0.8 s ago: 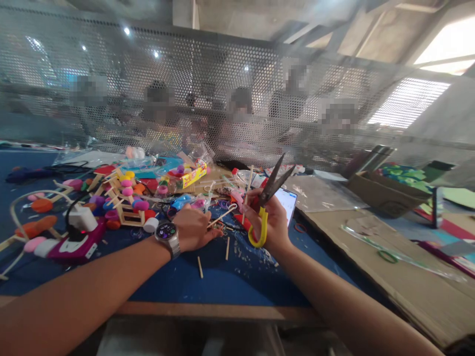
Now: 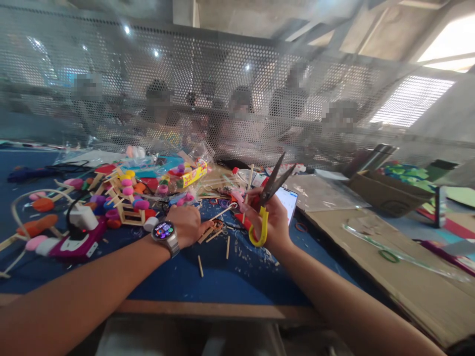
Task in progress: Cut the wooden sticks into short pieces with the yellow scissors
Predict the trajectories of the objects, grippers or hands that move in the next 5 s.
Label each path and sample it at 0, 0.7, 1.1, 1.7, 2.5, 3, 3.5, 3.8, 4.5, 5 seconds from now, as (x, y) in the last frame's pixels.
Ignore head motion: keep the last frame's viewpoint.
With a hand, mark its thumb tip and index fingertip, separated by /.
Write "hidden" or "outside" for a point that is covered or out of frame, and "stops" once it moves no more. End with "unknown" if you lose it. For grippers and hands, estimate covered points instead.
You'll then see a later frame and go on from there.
yellow-handled scissors: (263, 202) (263, 201) (268, 199) (237, 214) (229, 229) (233, 232) (239, 227) (242, 213) (237, 220) (237, 215)
long wooden stick: (248, 193) (247, 193) (252, 190) (228, 204) (219, 204) (218, 205) (217, 204) (206, 193) stops
short wooden stick: (207, 232) (215, 226) (219, 223) hidden hidden hidden (221, 223) (216, 203) (218, 198) hidden
left hand: (212, 222)/(192, 218) (214, 216)/(212, 218) (218, 219)/(219, 222) (229, 220)/(224, 223) (231, 225)/(223, 224) (226, 224)/(220, 220) (227, 215)/(218, 214) (216, 195)/(207, 199) (214, 194)/(207, 194) (212, 194)/(205, 194)
right hand: (239, 206)/(248, 197) (240, 204)/(248, 197) (244, 203)/(253, 194) (220, 230)/(226, 214) (215, 243)/(215, 217) (217, 248)/(214, 214) (225, 239)/(217, 210) (237, 220)/(224, 210) (220, 228)/(221, 214) (221, 221)/(227, 208)

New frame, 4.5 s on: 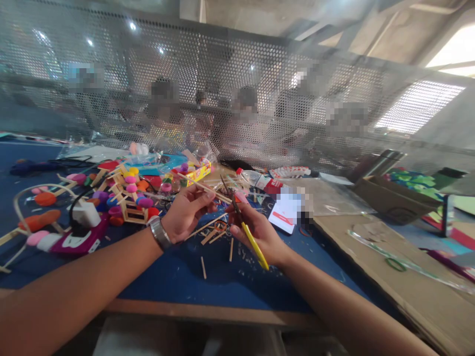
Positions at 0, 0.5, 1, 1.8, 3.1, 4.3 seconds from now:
long wooden stick: (213, 192) (213, 193) (212, 194) (204, 195) stops
left hand: (220, 195)/(212, 195) (218, 194)/(211, 194) (219, 196)/(210, 198) (219, 199)/(208, 204) (218, 198)/(207, 204) (223, 202)/(211, 207)
right hand: (225, 229)/(225, 214) (226, 222)/(232, 209) (227, 220)/(229, 208) (229, 220)/(230, 204) (231, 219)/(232, 210) (228, 221)/(232, 214)

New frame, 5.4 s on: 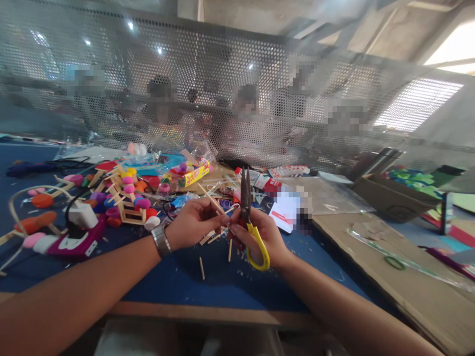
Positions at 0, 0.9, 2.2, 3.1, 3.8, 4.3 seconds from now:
yellow-handled scissors: (247, 220) (242, 226) (242, 229) (241, 222) (238, 224) (237, 224)
long wooden stick: (215, 203) (218, 204) (221, 203) (223, 215) stops
short wooden stick: (223, 213) (224, 225) (225, 225) hidden hidden hidden
left hand: (237, 221)/(223, 219) (230, 211)/(219, 216) (234, 214)/(223, 217) (233, 242)/(221, 245) (231, 243)/(218, 244) (222, 235)/(217, 239)
right hand: (226, 228)/(232, 225) (225, 240)/(226, 226) (224, 241)/(227, 218) (223, 233)/(228, 219) (222, 238)/(229, 229) (225, 234)/(228, 222)

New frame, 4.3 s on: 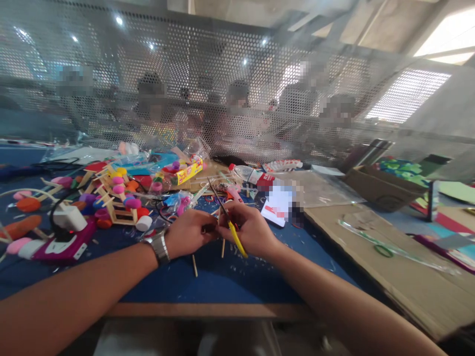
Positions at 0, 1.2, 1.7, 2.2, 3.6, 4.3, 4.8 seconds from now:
yellow-handled scissors: (229, 221) (241, 199) (239, 199) (240, 197) (229, 217) (230, 215) (231, 212)
long wooden stick: (217, 211) (231, 208) (231, 206) (228, 208) (215, 201) stops
short wooden stick: hidden (225, 225) (224, 226) (222, 223) (211, 206) stops
left hand: (215, 232)/(210, 237) (232, 240)/(222, 242) (230, 239)/(222, 242) (229, 238)/(219, 241) (219, 215)/(209, 216) (214, 219)/(207, 222) (217, 217)/(207, 219)
right hand: (217, 231)/(220, 219) (222, 218)/(228, 203) (221, 218)/(227, 205) (220, 219)/(227, 204) (218, 232)/(214, 215) (223, 229)/(216, 221) (226, 223)/(220, 220)

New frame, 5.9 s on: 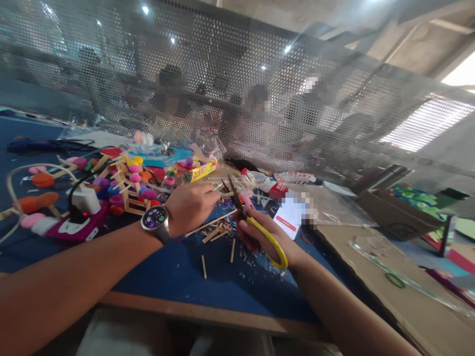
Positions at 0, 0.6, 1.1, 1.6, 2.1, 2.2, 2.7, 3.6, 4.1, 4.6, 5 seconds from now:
yellow-handled scissors: (245, 216) (245, 215) (246, 214) (249, 211) (246, 214) (246, 215) (247, 211) (246, 213) (263, 206) (276, 206) (274, 204)
long wooden stick: (226, 195) (230, 198) (228, 195) (226, 190) (224, 193) (224, 195) (224, 192) (226, 195) (252, 191) (257, 203) (258, 203)
left hand: (217, 198)/(212, 205) (222, 200)/(216, 206) (221, 197)/(218, 201) (219, 189)/(218, 198) (221, 196)/(225, 198) (222, 200)/(228, 200) (223, 196)/(227, 193) (216, 195)/(215, 201) (226, 202)/(222, 211) (235, 218)/(226, 225) (236, 221)/(225, 227)
right hand: (239, 220)/(233, 223) (235, 218)/(237, 225) (232, 219)/(236, 223) (237, 214)/(239, 216) (231, 220)/(235, 219) (231, 220)/(235, 219) (234, 217)/(236, 218) (234, 219)/(235, 219) (242, 208)/(251, 208) (245, 207)/(259, 207) (242, 209)/(258, 206)

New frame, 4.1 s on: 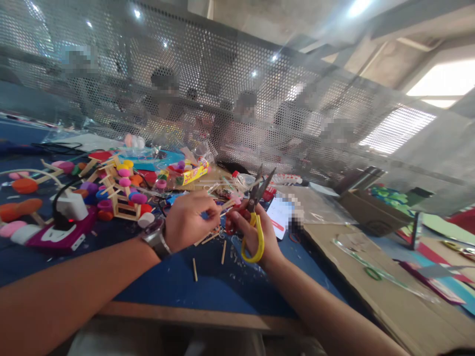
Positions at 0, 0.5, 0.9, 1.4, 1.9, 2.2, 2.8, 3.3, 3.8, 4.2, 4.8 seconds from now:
yellow-handled scissors: (252, 209) (263, 208) (262, 206) (259, 205) (260, 204) (265, 203) (266, 202) (271, 203) (272, 203) stops
long wooden stick: (241, 194) (246, 206) (247, 206) (246, 208) (247, 208) (248, 208) (251, 210) stops
left hand: (216, 205)/(213, 214) (225, 221)/(217, 228) (226, 223)/(216, 230) (218, 217)/(218, 222) (224, 218)/(223, 220) (227, 217)/(223, 224) (228, 215)/(223, 218) (231, 218)/(231, 209) (232, 218)/(228, 213) (227, 214)/(224, 210) (232, 223)/(229, 216)
right hand: (232, 210)/(241, 211) (234, 210)/(249, 210) (232, 212)/(247, 209) (230, 214)/(245, 209) (233, 212)/(247, 206) (233, 214)/(251, 206) (237, 210)/(253, 204) (245, 207)/(259, 202) (246, 209)/(259, 203) (247, 209)/(258, 200) (248, 209)/(262, 203)

